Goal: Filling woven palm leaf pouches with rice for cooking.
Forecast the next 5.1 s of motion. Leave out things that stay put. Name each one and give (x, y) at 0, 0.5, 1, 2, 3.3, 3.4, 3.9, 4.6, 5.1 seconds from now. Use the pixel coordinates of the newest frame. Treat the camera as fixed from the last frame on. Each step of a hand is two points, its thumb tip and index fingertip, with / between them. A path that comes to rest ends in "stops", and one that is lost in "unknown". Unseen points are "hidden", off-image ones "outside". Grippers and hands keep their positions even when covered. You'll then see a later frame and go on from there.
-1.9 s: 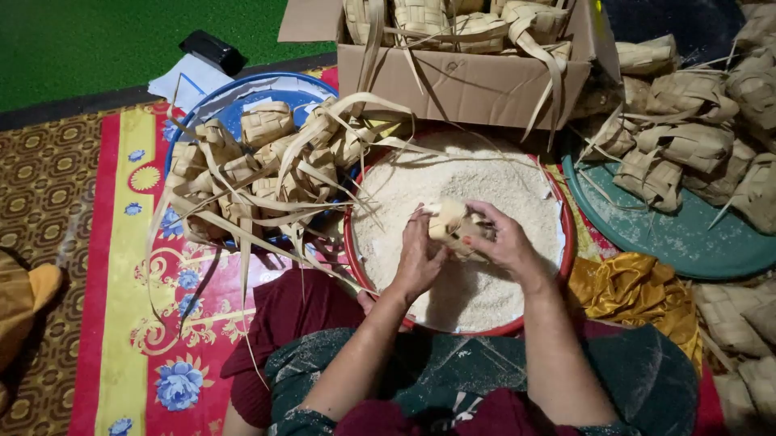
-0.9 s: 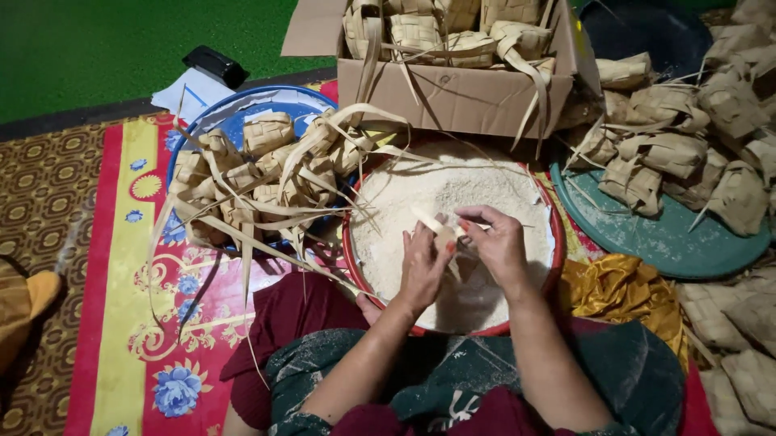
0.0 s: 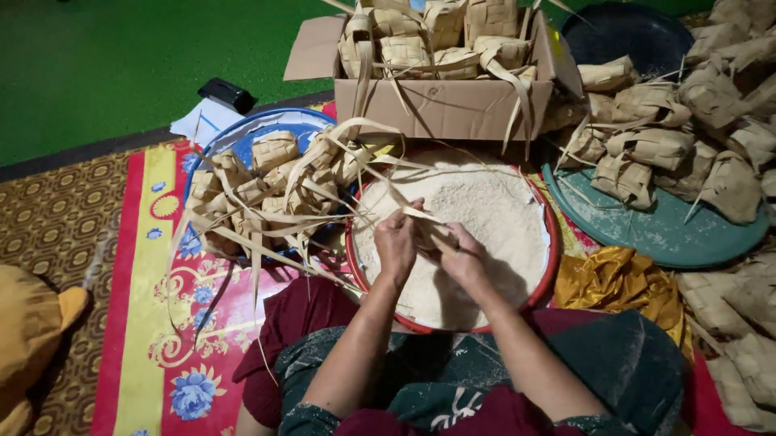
woven palm leaf pouch: (434, 235) (442, 225) (385, 188) (306, 135) stops
left hand: (420, 210)/(426, 214) (428, 196)/(427, 197) (365, 155)/(367, 154) (291, 125)/(288, 119) (346, 187)/(344, 170) (374, 218)/(372, 202) (388, 212)/(388, 195) (413, 193)/(410, 193) (421, 172)/(415, 181)
right hand: (439, 251)/(437, 230) (442, 239)/(450, 216) (456, 249)/(460, 219) (446, 222)/(445, 214) (530, 214)/(528, 206) (535, 223)/(535, 217) (484, 211)/(492, 203) (473, 197)/(474, 205) (463, 162)/(466, 164)

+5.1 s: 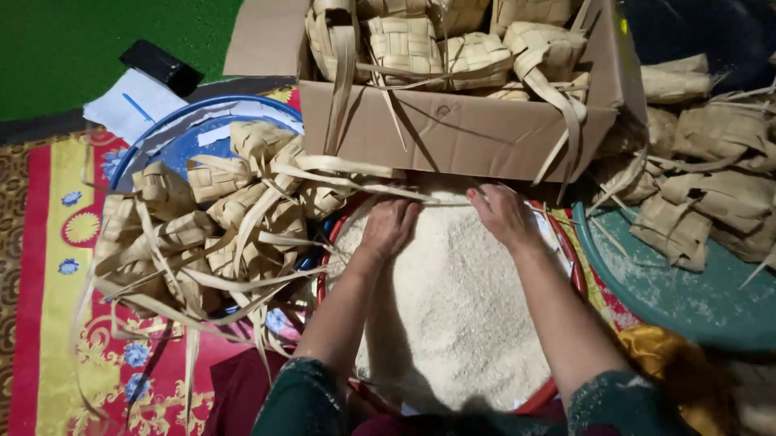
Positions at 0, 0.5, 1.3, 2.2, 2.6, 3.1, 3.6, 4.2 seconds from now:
woven palm leaf pouch: (671, 229) (671, 229) (671, 229) (673, 214) (678, 277) (681, 285) stops
woven palm leaf pouch: (720, 200) (720, 200) (720, 200) (720, 200) (720, 200) (709, 201) (594, 294) (452, 312)
left hand: (419, 207)/(409, 212) (434, 205)/(430, 206) (454, 311)/(453, 275) (420, 317)/(430, 298) (415, 309)/(423, 290) (434, 321)/(444, 306) (503, 389)/(482, 341) outside/(424, 412)
right hand: (472, 195)/(475, 193) (456, 203)/(455, 201) (519, 282)/(513, 272) (631, 222)/(646, 203) (673, 276)/(681, 255) (721, 205)/(762, 201) (649, 328)/(616, 312) (505, 330)/(486, 338)

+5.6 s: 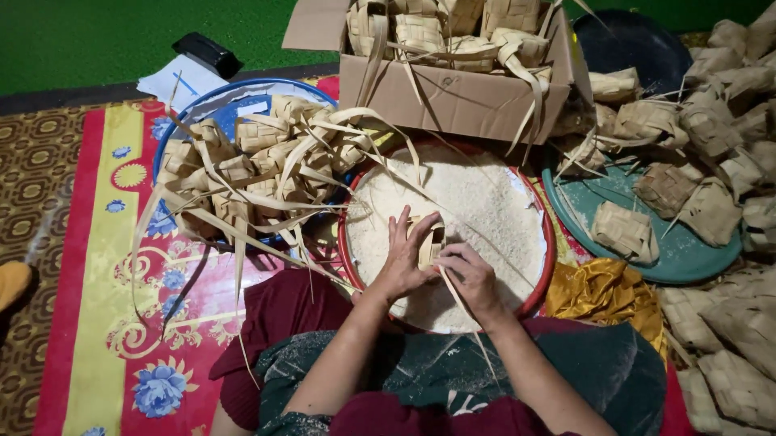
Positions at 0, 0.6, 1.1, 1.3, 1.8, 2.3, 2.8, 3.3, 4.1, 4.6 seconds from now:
left hand: (450, 277)/(437, 215) (445, 258)/(439, 222) (446, 256)/(454, 233) (448, 262)/(453, 229) (447, 263)/(448, 222) stops
right hand: (436, 266)/(429, 262) (484, 253)/(491, 232) (520, 165)/(512, 154) (505, 177)/(498, 170) (545, 224)/(537, 222) (520, 202)/(509, 196) (513, 169)/(496, 181) (498, 227)/(487, 228) (508, 220)/(506, 224) (512, 178)/(498, 193)

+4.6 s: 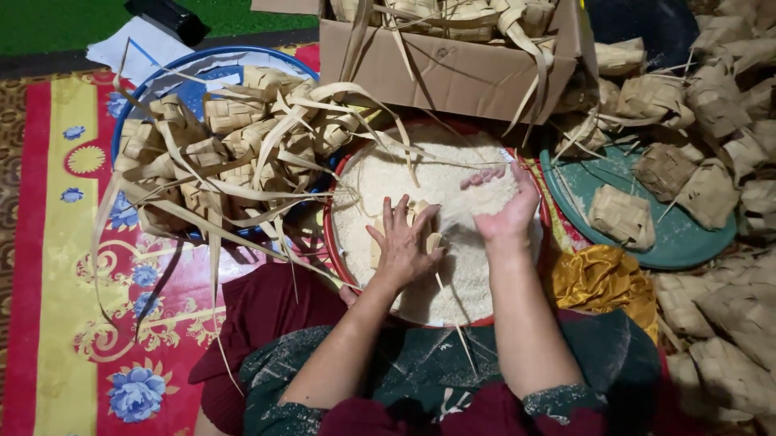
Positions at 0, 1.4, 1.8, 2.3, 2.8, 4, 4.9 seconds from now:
right hand: (514, 163)/(498, 180) (524, 138)/(500, 149) (490, 216)/(475, 222) (527, 133)/(506, 147) (479, 214)/(489, 230) (479, 216)/(472, 222) (484, 200)/(494, 216)

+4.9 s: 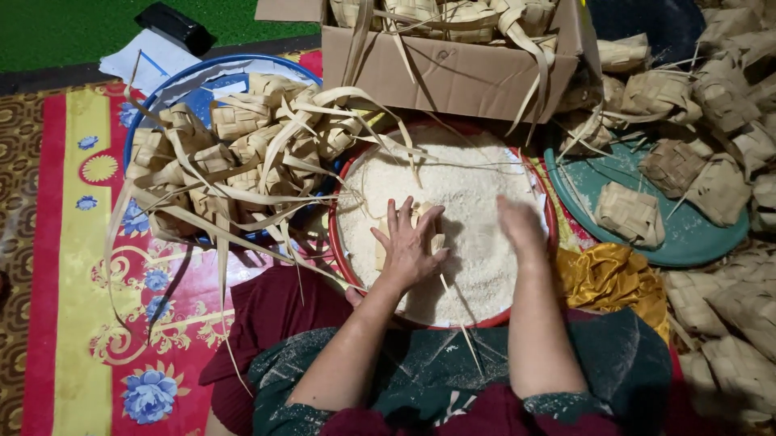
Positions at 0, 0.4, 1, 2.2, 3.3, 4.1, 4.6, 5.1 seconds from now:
right hand: (486, 203)/(497, 218) (511, 206)/(494, 206) (505, 160)/(501, 170) (495, 206)/(493, 228) (500, 193)/(501, 221) (511, 140)/(492, 157) (467, 209)/(471, 214) (510, 164)/(492, 169)

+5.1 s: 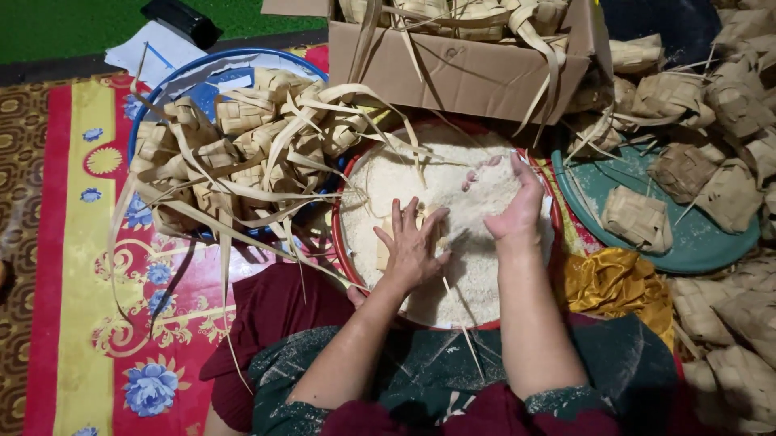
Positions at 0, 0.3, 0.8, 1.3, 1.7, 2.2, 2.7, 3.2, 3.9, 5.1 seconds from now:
left hand: (448, 257)/(446, 212) (447, 256)/(442, 215) (444, 253)/(441, 212) (449, 252)/(428, 203) (448, 256)/(429, 206) stops
right hand: (516, 164)/(497, 168) (506, 146)/(486, 156) (434, 230)/(433, 227) (435, 224)/(434, 218) (506, 216)/(502, 215) (521, 178)/(506, 175) (504, 165)/(481, 179) (498, 222)/(480, 221) (493, 175)/(482, 179) (439, 233)/(441, 208)

